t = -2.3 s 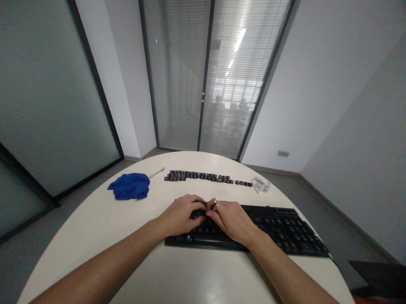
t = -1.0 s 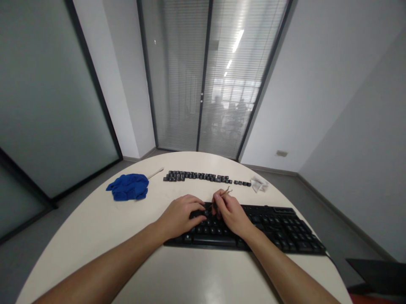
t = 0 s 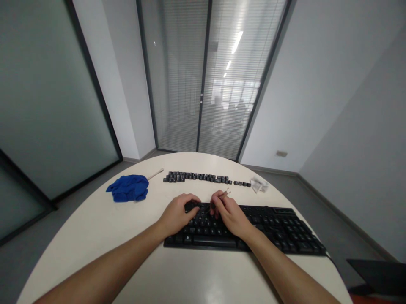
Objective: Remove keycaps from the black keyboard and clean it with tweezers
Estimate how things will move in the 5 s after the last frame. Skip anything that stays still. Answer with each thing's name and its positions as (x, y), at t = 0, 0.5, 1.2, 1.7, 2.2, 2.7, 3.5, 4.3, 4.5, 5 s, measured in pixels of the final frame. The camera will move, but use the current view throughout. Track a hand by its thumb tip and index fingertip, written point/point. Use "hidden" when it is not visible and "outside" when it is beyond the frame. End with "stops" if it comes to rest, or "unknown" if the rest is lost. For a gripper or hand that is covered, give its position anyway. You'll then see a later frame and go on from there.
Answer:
black keycap: (197, 206) (194, 198) (183, 191) (188, 189) (189, 181) (188, 179) stops
left hand: (198, 208)/(201, 204) (193, 200)/(196, 196) (182, 194)/(184, 191) (187, 191)/(189, 191) (190, 184)/(190, 183) (189, 181)/(190, 181) (202, 207)/(201, 198) (195, 209)/(202, 210) stops
right hand: (213, 196)/(212, 205) (213, 196)/(212, 206) (212, 197)/(212, 207) (212, 197)/(211, 207) (212, 197)/(211, 207) (212, 197)/(211, 208) (220, 190)/(218, 202) (212, 198)/(209, 206) (210, 199)/(208, 209) (206, 204)/(205, 213)

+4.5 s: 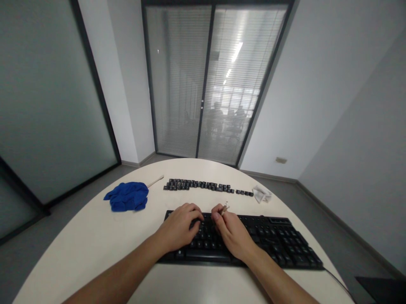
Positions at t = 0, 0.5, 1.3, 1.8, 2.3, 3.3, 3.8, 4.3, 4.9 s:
left hand: (198, 222)/(204, 222) (199, 221)/(205, 222) (199, 222)/(205, 219) (200, 223)/(204, 220) (200, 222)/(204, 220) (197, 219)/(199, 214) stops
right hand: (213, 211)/(211, 221) (209, 217)/(208, 225) (210, 214)/(210, 226) (216, 206)/(211, 216) (214, 209)/(211, 221) (220, 206)/(221, 214) (228, 200)/(225, 210) (223, 205)/(220, 215) (220, 207)/(218, 217)

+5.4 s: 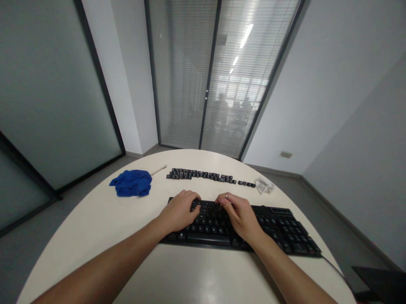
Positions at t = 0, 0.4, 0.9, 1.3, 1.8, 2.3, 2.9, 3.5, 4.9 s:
left hand: (199, 206)/(201, 203) (199, 206)/(201, 203) (199, 206)/(201, 203) (199, 206)/(201, 203) (199, 206)/(201, 203) (199, 206)/(201, 203) (207, 215)/(209, 205) (208, 216)/(210, 204) (207, 215)/(211, 214)
right hand: (220, 198)/(219, 208) (218, 202)/(216, 209) (217, 200)/(215, 209) (216, 198)/(216, 207) (217, 197)/(216, 204) (220, 196)/(217, 200) (220, 194)/(216, 199) (219, 195)/(214, 202) (221, 193)/(216, 199)

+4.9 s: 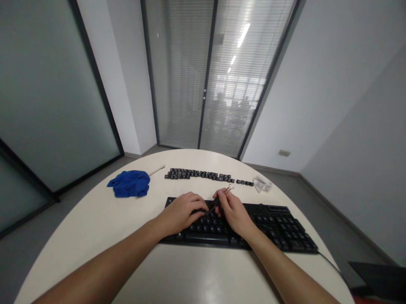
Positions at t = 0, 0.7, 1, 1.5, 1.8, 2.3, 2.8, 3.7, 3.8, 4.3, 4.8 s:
black keycap: hidden hidden hidden (208, 213) (206, 210) (205, 205) (205, 205) (203, 204) (203, 205) stops
left hand: (205, 214)/(209, 213) (206, 213)/(210, 215) (206, 215)/(210, 216) (205, 213)/(209, 214) (203, 214)/(207, 210) (202, 213)/(208, 201) (202, 208)/(207, 205) (201, 209)/(204, 206) stops

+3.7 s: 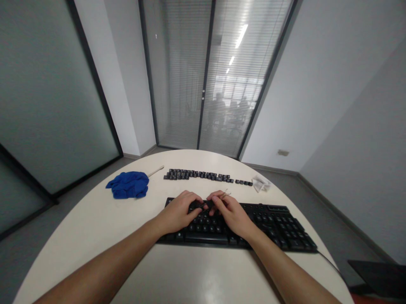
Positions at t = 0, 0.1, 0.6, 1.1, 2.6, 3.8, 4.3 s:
black keycap puller with metal tweezer ends: (213, 203) (214, 202) (220, 200) stops
black keycap: (202, 204) (202, 205) (201, 208) (200, 207) (197, 182) (194, 177) hidden
left hand: (200, 209)/(203, 207) (201, 210)/(203, 206) (201, 212)/(203, 210) (199, 210)/(203, 208) (195, 184)/(198, 184) (191, 179)/(195, 178) (198, 189)/(199, 184)
right hand: (213, 197)/(208, 201) (215, 195)/(210, 200) (223, 188)/(217, 195) (223, 188)/(217, 196) stops

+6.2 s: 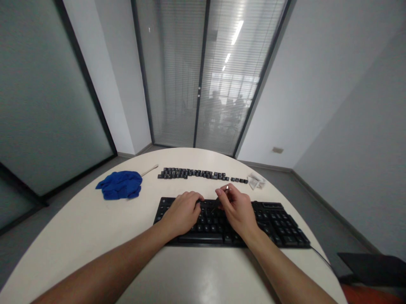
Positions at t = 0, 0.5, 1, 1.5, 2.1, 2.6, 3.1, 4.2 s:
left hand: (198, 204)/(205, 202) (199, 204)/(204, 203) (199, 204)/(204, 203) (200, 203)/(204, 204) (205, 205)/(206, 202) (207, 211)/(206, 202) (207, 211)/(209, 204) (206, 206)/(208, 206)
right hand: (216, 189)/(218, 197) (215, 191)/(218, 197) (211, 196)/(214, 200) (206, 200)/(211, 204) (217, 189)/(218, 196) (220, 186)/(219, 194) (221, 184)/(220, 193) (223, 182)/(221, 191)

